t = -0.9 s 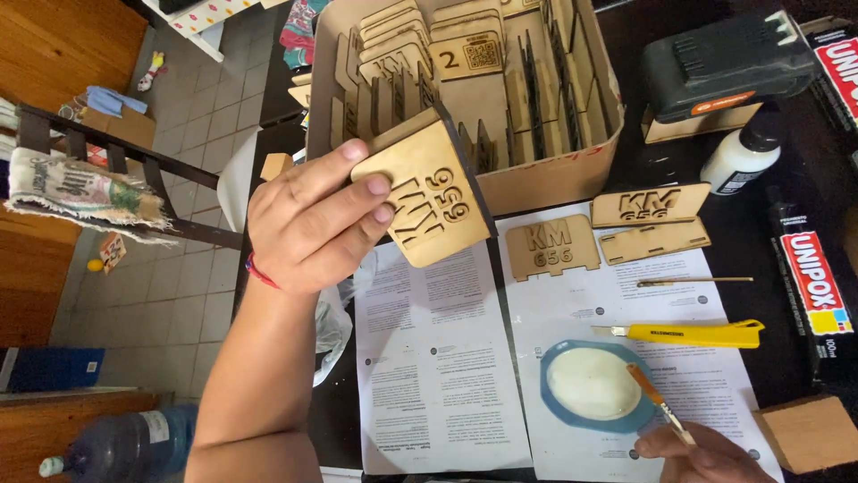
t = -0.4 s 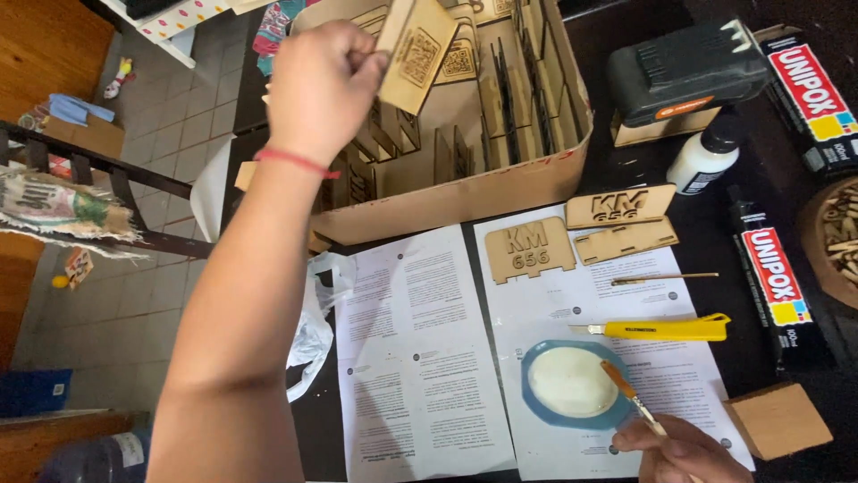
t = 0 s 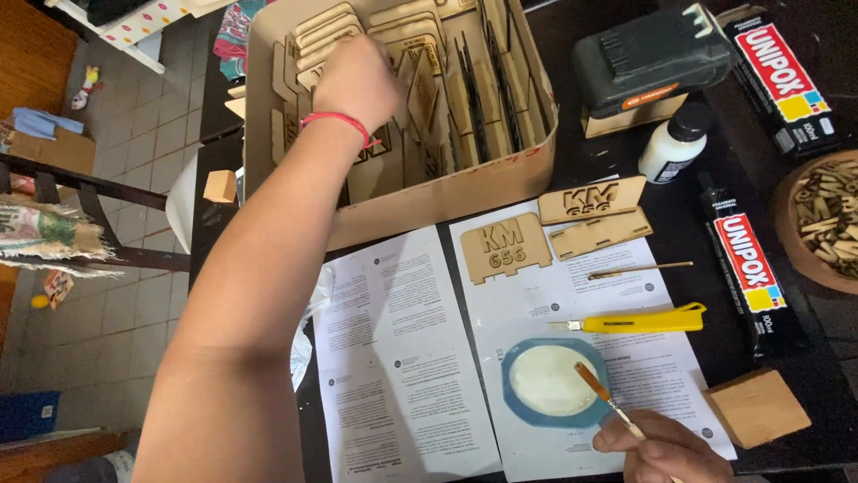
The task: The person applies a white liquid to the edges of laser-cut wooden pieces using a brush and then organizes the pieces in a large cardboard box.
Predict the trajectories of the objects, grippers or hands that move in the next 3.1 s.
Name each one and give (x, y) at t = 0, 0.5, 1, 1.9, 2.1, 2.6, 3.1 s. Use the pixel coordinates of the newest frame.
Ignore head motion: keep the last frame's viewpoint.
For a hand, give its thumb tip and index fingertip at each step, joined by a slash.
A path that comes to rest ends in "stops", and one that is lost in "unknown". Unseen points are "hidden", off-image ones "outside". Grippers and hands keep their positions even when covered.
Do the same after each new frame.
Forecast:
wooden KM 656 sign stand: (406, 91) (420, 101) (427, 106) hidden hidden (437, 81) (410, 61)
left hand: (385, 85)/(382, 94) (416, 89)/(407, 106) (427, 85)/(420, 102) (439, 71)/(420, 78) (446, 77)/(424, 67) (387, 96)/(404, 29) (375, 65)/(401, 20)
right hand: (640, 468)/(631, 438) (646, 463)/(620, 440) (643, 470)/(630, 444) (629, 482)/(642, 457) (633, 481)/(638, 464) (629, 481)/(638, 455) outside/(632, 459)

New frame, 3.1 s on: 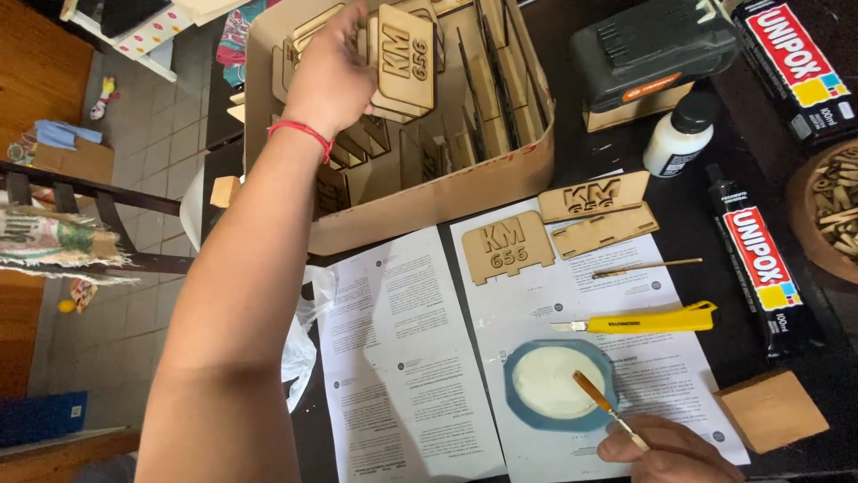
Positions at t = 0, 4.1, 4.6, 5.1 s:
thin paintbrush: (613, 413) hidden hidden (645, 405)
wooden QR code sign stand: hidden (262, 90) (288, 135) (326, 200)
left hand: (368, 67)/(393, 19) (244, 113)/(244, 126) unknown

